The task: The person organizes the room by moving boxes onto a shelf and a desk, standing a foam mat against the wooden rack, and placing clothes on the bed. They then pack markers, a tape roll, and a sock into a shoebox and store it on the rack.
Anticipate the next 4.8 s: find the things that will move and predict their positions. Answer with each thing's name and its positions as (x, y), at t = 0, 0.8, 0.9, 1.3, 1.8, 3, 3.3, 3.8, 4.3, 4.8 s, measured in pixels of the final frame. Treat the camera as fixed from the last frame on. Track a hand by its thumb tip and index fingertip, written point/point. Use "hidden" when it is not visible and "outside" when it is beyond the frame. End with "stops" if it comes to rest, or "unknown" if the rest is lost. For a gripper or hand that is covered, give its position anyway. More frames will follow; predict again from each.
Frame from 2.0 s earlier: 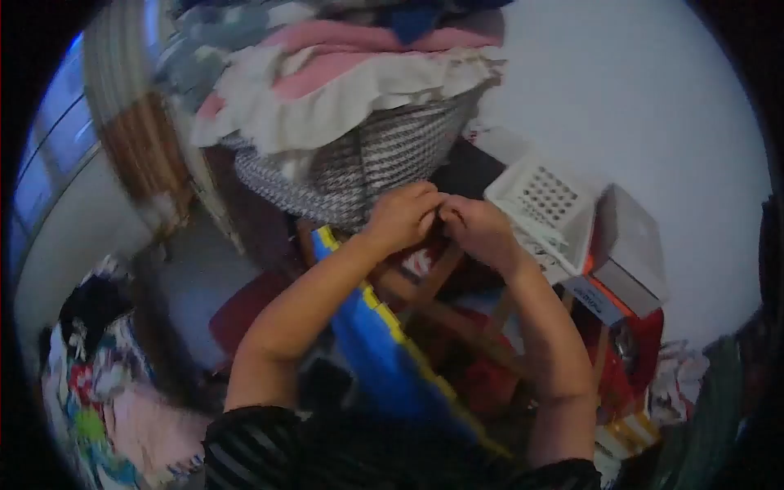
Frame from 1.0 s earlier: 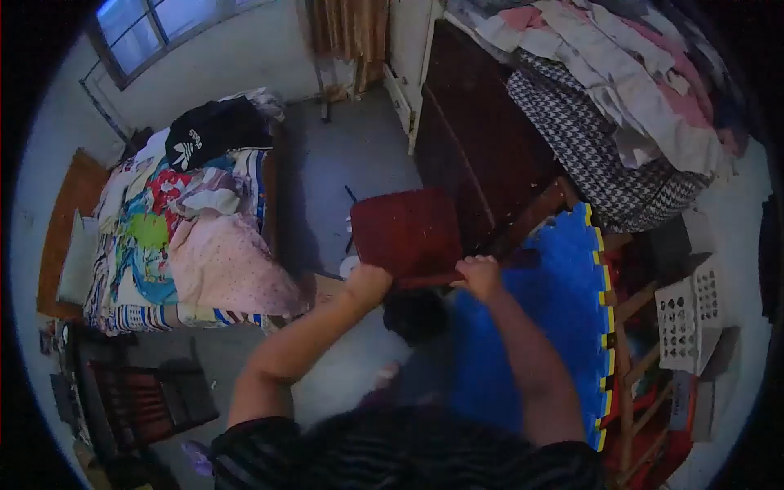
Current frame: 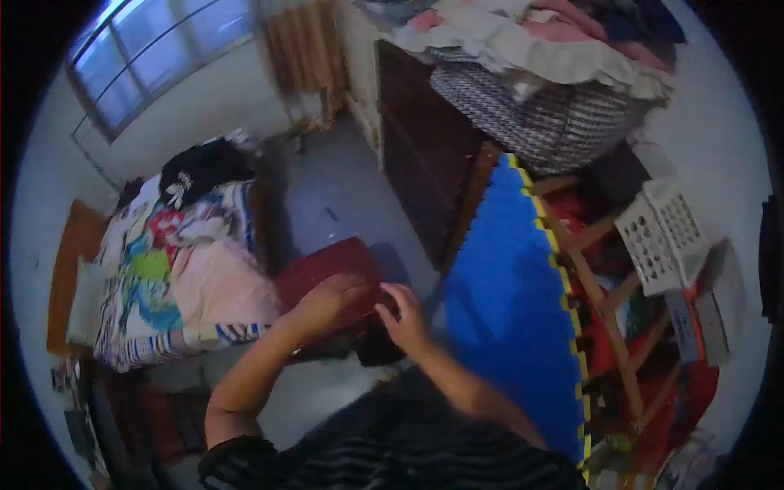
dark red wooden chair: (331, 279) (348, 281) stops
blue and yellow foam mat: (514, 318) (513, 434) (511, 436) (490, 429) (476, 368) (455, 360) (490, 339) (500, 305) (510, 316) (511, 325)
left hand: (358, 313)/(370, 285) (591, 391)/(578, 380) (585, 387)/(571, 379) (553, 390)/(536, 386) (484, 178)/(468, 183) (512, 338)/(507, 329) (507, 205)/(493, 205) (515, 187)/(504, 189) (534, 194)/(517, 196) (558, 245)/(550, 244)
right hand: (379, 307)/(385, 286) outside outside outside (560, 433)/(547, 450) outside (612, 409)/(612, 416) (607, 333)/(613, 343) (620, 372)/(627, 383) (634, 410)/(633, 415)

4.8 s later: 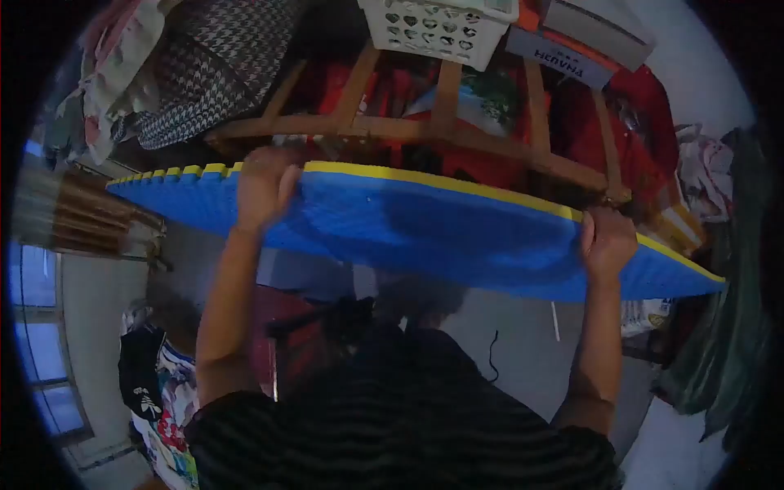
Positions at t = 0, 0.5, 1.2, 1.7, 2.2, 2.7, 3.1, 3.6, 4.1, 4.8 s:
blue and yellow foam mat: (392, 227) (410, 245) (424, 238) (415, 242) (388, 255) (315, 246) (271, 217) (254, 172) (319, 156) (514, 223)
left hand: (289, 163)/(290, 166) (280, 164)/(284, 176) (311, 156)/(309, 168) (310, 156)/(314, 164) (309, 167)/(309, 178) (214, 172)/(215, 162) (206, 158)/(203, 169) (216, 123)/(210, 136) (238, 115)/(246, 107) (491, 204)/(502, 146)
right hand: (584, 209)/(590, 213) (586, 215)/(594, 227) (605, 203)/(608, 213) (605, 212)/(609, 224) (592, 214)/(598, 220) (436, 206)/(474, 180) (359, 208)/(387, 171) (403, 191)/(419, 149) (407, 178)/(415, 135) (549, 238)/(587, 195)

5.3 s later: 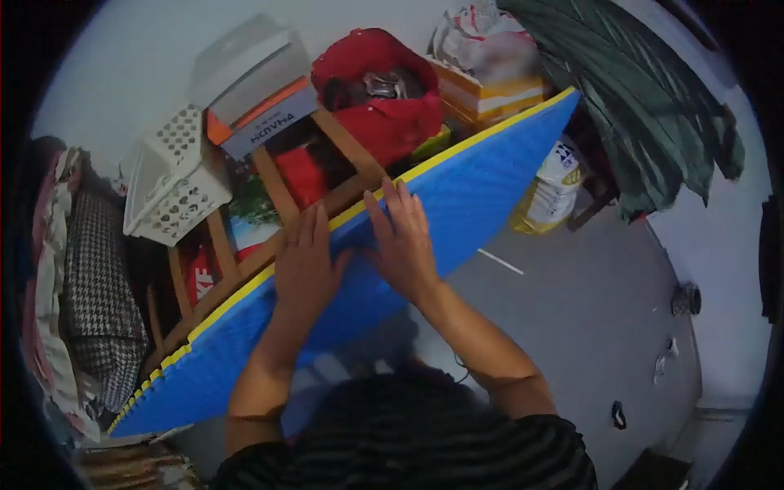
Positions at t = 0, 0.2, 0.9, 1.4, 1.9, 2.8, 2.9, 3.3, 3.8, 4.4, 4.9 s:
blue and yellow foam mat: (353, 288) (364, 289) (361, 264) (395, 247) (393, 251) (385, 266) (385, 273) (378, 275) (364, 287) (340, 282) (330, 290)
left hand: (347, 253)/(320, 210) (377, 235)/(364, 188) (501, 158)/(497, 126) (561, 117)/(543, 100) (568, 120)/(552, 104) (547, 93)/(545, 101) (552, 100)/(553, 107) (564, 97)/(555, 84) (547, 129)/(535, 107) (533, 233)/(520, 209) (568, 363)/(550, 357)
right hand: (366, 246)/(368, 198) (395, 241)/(395, 199) (518, 152)/(521, 124) (572, 107)/(573, 80) (570, 114)/(569, 92) (555, 129)/(544, 122) (562, 134)/(551, 128) (555, 124)/(543, 115) (589, 101)/(583, 85) (554, 217)/(550, 213) (548, 307)/(542, 332)

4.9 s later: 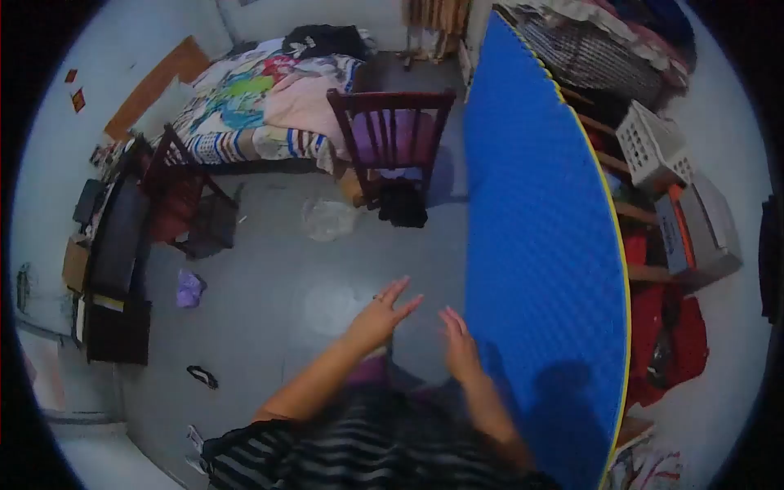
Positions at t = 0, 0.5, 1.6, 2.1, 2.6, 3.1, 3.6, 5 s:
dark red wooden chair: (394, 141) (394, 141) (395, 141) (396, 132) (402, 158) (422, 239) (423, 306) (420, 391)
left hand: (386, 319)/(422, 297) (295, 222)/(307, 196) (324, 88)/(340, 87) (321, 76)/(332, 82) (290, 85)/(305, 92) (294, 140)/(317, 148) (326, 246)/(338, 256) (333, 451)/(333, 457)
right hand: (450, 342)/(443, 314) (361, 232)/(358, 213) (447, 85)/(443, 84) (453, 56)/(448, 61) (442, 89)/(437, 92) (455, 296)/(453, 283) (470, 413)/(471, 401) outside

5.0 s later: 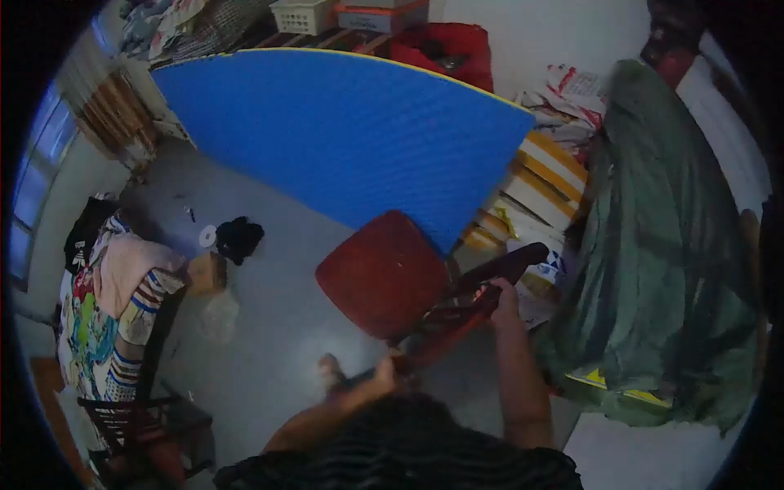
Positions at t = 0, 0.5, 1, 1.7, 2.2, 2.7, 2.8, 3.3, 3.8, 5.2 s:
dark red wooden chair: (394, 282) (423, 282) (418, 261) stops
black garment: (239, 239) (239, 239) (239, 239) (239, 239) (239, 239) (239, 239) (239, 239) (239, 239) (234, 238) (144, 210)
left hand: (399, 354)/(407, 358) (482, 342)/(491, 347) (426, 321)/(433, 323) (205, 320)/(207, 323) (169, 274)/(173, 276) (183, 230)/(185, 229) (185, 228)/(188, 227) (207, 239)/(212, 240) (217, 244)/(223, 244) (106, 237)/(114, 241)
right hand: (491, 280)/(492, 280) (498, 346)/(526, 321) (441, 342)/(442, 326) (253, 322)/(251, 310) (211, 263)/(212, 255) (207, 213)/(210, 212) (212, 212)/(214, 210) (218, 234)/(217, 232) (235, 239)/(233, 238) (154, 143)/(152, 148)

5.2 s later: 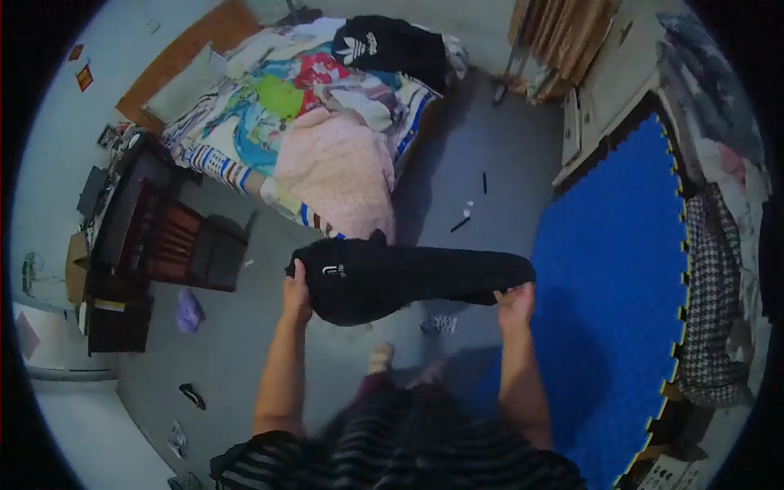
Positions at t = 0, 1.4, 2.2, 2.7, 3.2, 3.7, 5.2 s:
black garment: (398, 277) (464, 132) (407, 54) (383, 53) (380, 61) stops
left hand: (298, 257)/(309, 260) (413, 75)/(414, 67) outside (358, 5)/(338, 6) (370, 28)/(373, 24) (386, 51)/(389, 46) (562, 168)/(564, 165)
right hand: (527, 276)/(518, 268) (527, 80)/(521, 69) outside outside (376, 17)/(377, 24) (373, 36)/(376, 39) (506, 135)/(506, 135)

